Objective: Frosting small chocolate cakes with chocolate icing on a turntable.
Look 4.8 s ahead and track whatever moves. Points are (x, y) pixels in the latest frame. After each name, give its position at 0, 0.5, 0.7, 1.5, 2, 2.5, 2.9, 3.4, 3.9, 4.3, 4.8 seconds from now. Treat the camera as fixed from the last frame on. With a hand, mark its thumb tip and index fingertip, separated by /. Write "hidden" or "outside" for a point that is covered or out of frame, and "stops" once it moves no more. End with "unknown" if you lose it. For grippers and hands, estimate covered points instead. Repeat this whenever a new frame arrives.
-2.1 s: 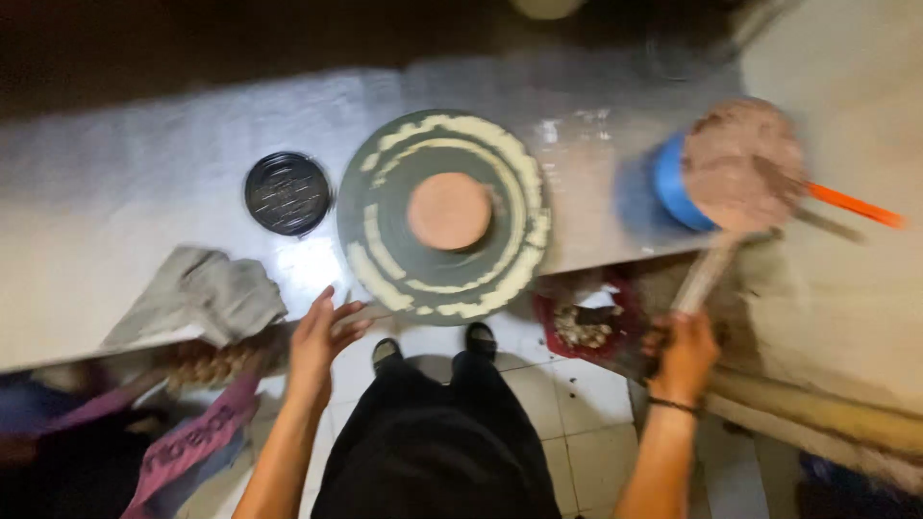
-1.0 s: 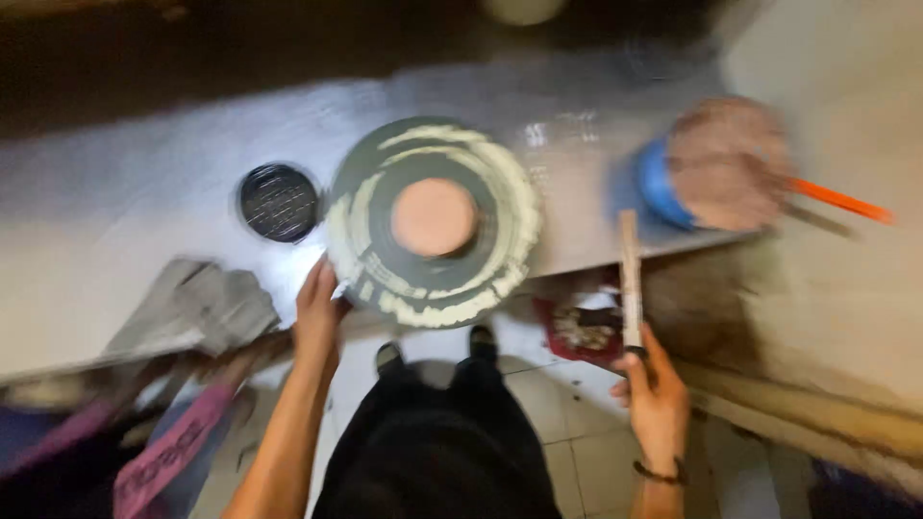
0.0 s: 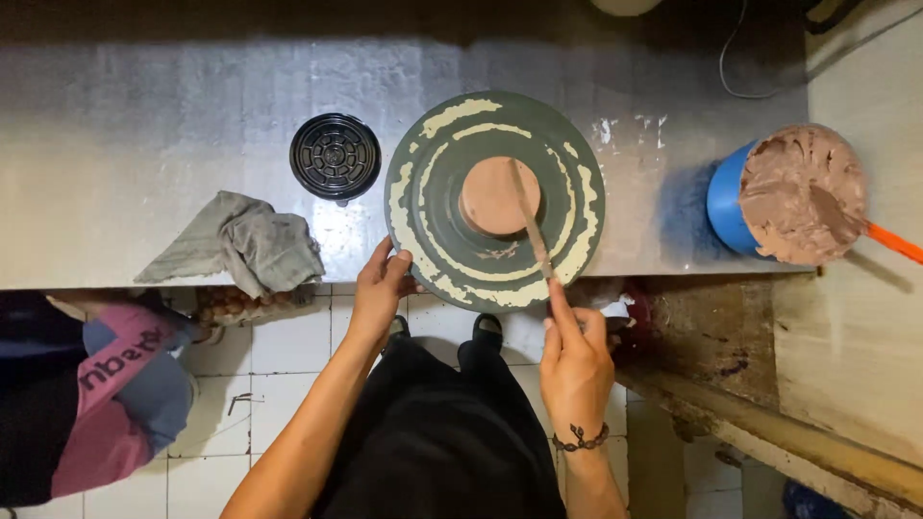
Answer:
round black plastic cake base: (335, 156) (335, 156) (335, 156) (363, 240) (347, 266) (301, 235) (304, 237) (357, 213) (325, 140) (342, 190) (343, 196)
black-handled palette knife: (539, 248) (711, 305) (775, 311) (708, 292) (630, 288) (754, 272) (721, 261) (636, 318) (585, 322) (571, 317) (564, 314)
left hand: (405, 252)/(402, 232) (338, 263)/(336, 246) (333, 261)/(317, 236) (385, 292)/(366, 272) (338, 301)/(345, 295) (316, 279)/(327, 259) (322, 278)/(335, 260) (359, 259)/(371, 247) (326, 197)/(339, 187) (342, 240)/(353, 231) (342, 243)/(357, 229)
right hand: (552, 322)/(556, 280) (700, 331)/(714, 303) (741, 320)/(792, 297) (667, 349)/(702, 315) (613, 358)/(642, 337) (699, 330)/(737, 307) (692, 301)/(726, 270) (632, 379)/(662, 350) (595, 387)/(604, 348) (587, 383)/(589, 346) (579, 378)/(581, 341)

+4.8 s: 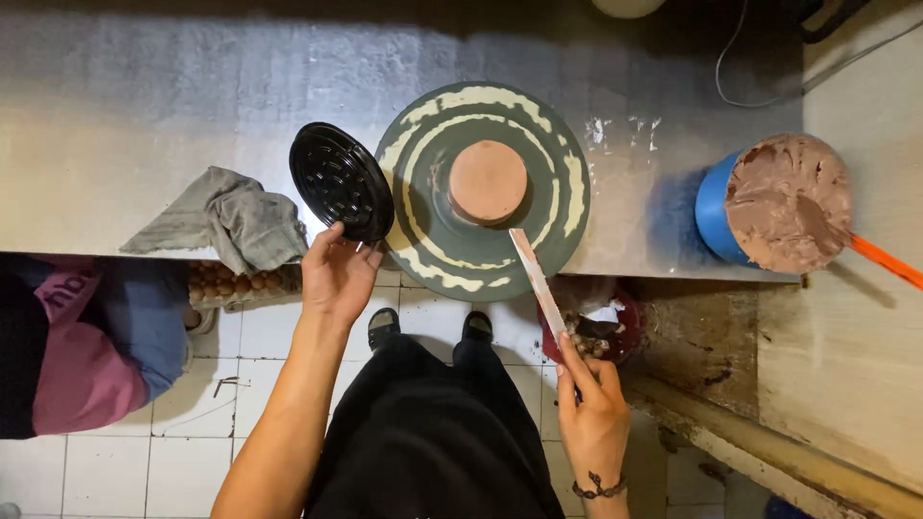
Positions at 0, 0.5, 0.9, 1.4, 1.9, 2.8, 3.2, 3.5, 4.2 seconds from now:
small smooth frosted cake: (487, 180) (487, 180) (487, 180) (488, 181) (488, 188) (521, 173) (503, 150) (504, 151) (502, 141)
round black plastic cake base: (340, 183) (348, 188) (353, 191) (312, 198) (329, 195) (401, 175) (469, 165) (480, 166) (490, 163)
black-handled palette knife: (549, 307) (524, 294) (511, 264) (511, 260) (512, 266) (540, 268) (526, 251) (526, 249) (537, 268)
left hand: (337, 226)/(352, 214) (343, 229)/(358, 222) (348, 231)/(365, 220) (303, 233)/(307, 212) (278, 203)/(312, 175) (355, 183)/(392, 155) (432, 175)/(468, 149) (441, 176)/(474, 150) (443, 169)/(478, 146)
right hand: (561, 370)/(565, 333) (541, 362)/(540, 326) (517, 314)/(518, 279) (520, 314)/(523, 281) (522, 319)/(524, 287) (541, 327)/(550, 292) (533, 318)/(542, 279) (531, 315)/(539, 275) (546, 342)/(565, 275)

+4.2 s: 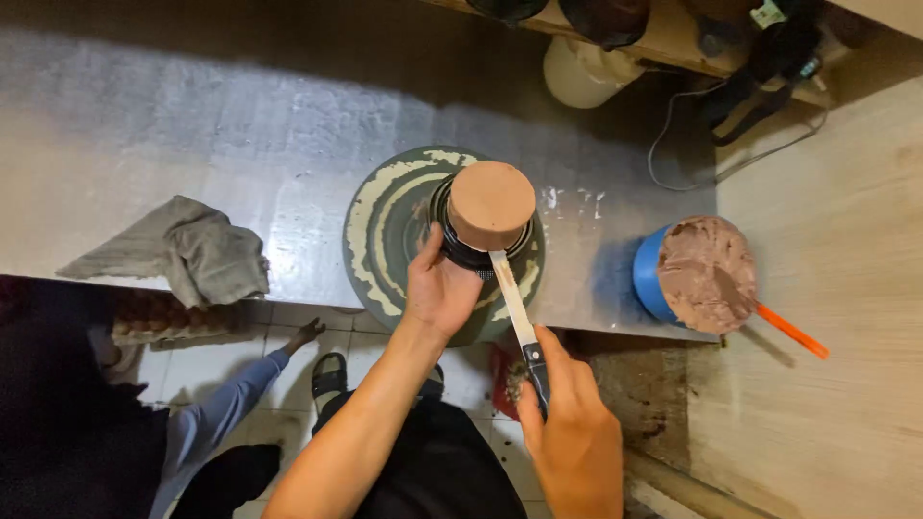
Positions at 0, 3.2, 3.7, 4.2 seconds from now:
small smooth frosted cake: (490, 203) outside stops
round black plastic cake base: (482, 222) outside stops
black-handled palette knife: (519, 317) hidden hidden (571, 260)
small dark chocolate cake: hidden outside outside (291, 33)
round black plastic cake base: hidden outside outside (298, 63)
left hand: (435, 223)/(467, 205) (234, 0)/(247, 12) outside (282, 100)/(272, 67)

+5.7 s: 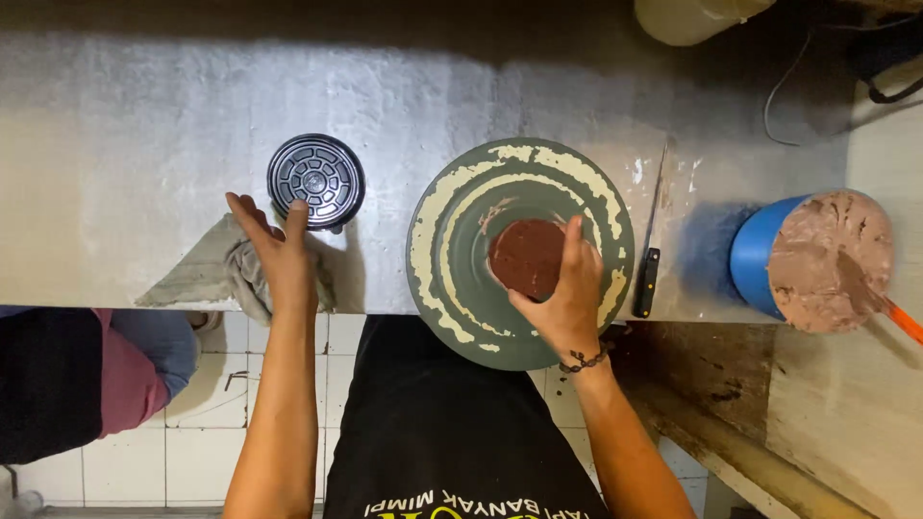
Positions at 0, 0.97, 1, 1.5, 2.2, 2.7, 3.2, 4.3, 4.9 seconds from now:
green turntable with worn cream patches: (521, 254) (521, 254) (521, 254) (521, 254) (521, 254) (521, 254) (521, 254) (513, 281) (510, 275)
black-handled palette knife: (653, 231) (653, 231) (653, 231) (653, 231) (653, 231) (653, 231) (653, 231) (653, 304) (631, 322)
orange-handled spatula: (894, 311) (895, 323) (890, 321) outside (854, 307) (836, 343) (801, 326) outside outside
left hand: (300, 204)/(227, 195) (519, 343)/(524, 291) (553, 362)/(563, 309) (693, 333)/(692, 284) (709, 317)/(705, 258) (641, 401)/(664, 372) (580, 402)/(597, 375) (409, 318)/(392, 282) (424, 327)/(396, 293)
right hand: (513, 290)/(579, 220) (890, 341)/outside (879, 341)/outside outside (846, 304)/(829, 296) (814, 344)/(822, 327) (827, 342)/(819, 336) (683, 354)/(690, 317) (651, 367)/(645, 332)

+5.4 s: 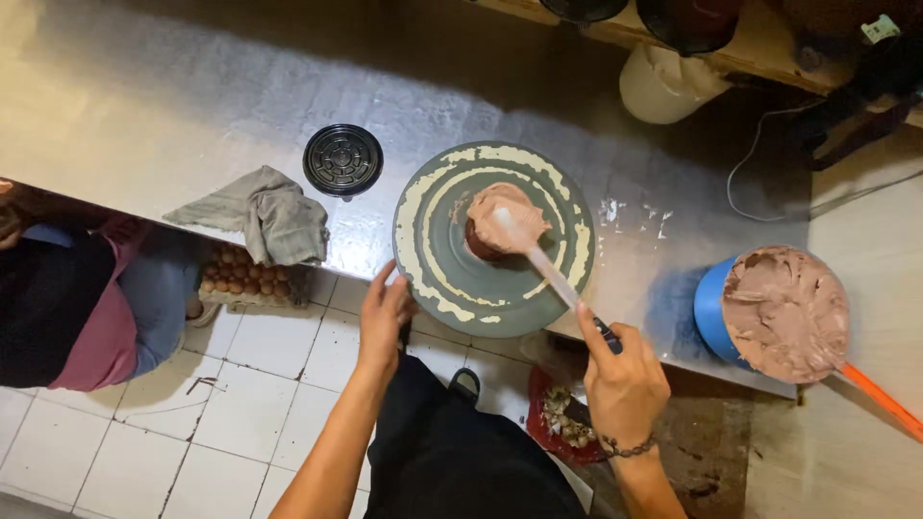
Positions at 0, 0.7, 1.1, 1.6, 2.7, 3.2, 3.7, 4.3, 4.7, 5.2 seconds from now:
black-handled palette knife: (557, 281) (560, 284) (551, 299) (588, 297) (561, 306) (554, 298) (551, 294) (538, 304) (696, 345) (826, 429)
left hand: (405, 279)/(399, 262) (411, 277)/(406, 257) (453, 323)/(450, 306) (444, 312)/(446, 316) (441, 308)/(447, 315) (491, 345)/(497, 349) (461, 310)/(467, 324) (463, 318)/(468, 316) (410, 310)/(427, 305) (430, 303)/(440, 293)
right hand: (598, 345)/(578, 304) (589, 352)/(581, 313) (581, 364)/(577, 324) (597, 352)/(599, 314) (582, 374)/(580, 335) (573, 368)/(574, 327) (567, 368)/(569, 326) (552, 368)/(553, 324) (668, 409)/(694, 377) (836, 497)/(855, 483)

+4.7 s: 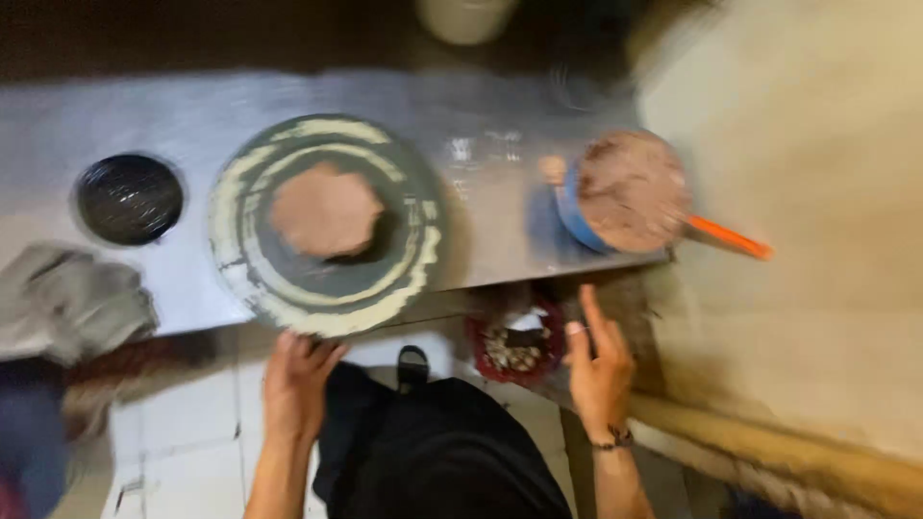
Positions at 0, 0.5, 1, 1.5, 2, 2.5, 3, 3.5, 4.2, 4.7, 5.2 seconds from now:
green turntable with worn cream patches: (329, 226) (324, 227) (325, 230) (329, 230) (329, 228) (350, 218) (340, 225) (343, 235) (357, 225) (348, 228) (347, 230)
black-handled palette knife: (575, 259) (700, 294) (682, 277) (694, 278) (713, 260) (716, 248) (410, 108) (194, 220) (218, 217) (232, 260) (226, 253)
left hand: (286, 337)/(309, 321) (302, 323)/(318, 303) (304, 331)/(323, 309) (311, 333)/(329, 330) (314, 332)/(336, 326) (340, 328)/(354, 321) (348, 327)/(353, 301) (339, 320)/(344, 294) (362, 317)/(375, 296) (347, 317)/(365, 293) (338, 312)/(350, 293)
right hand: (570, 329)/(584, 289) (723, 348)/(735, 328) (702, 283)/(696, 280) (711, 303)/(714, 290) (722, 258)/(719, 257) (731, 251)/(722, 252) (432, 79)/(431, 61) (202, 232)/(178, 216) (227, 209)/(204, 191) (242, 247)/(216, 221) (235, 241)/(214, 213)

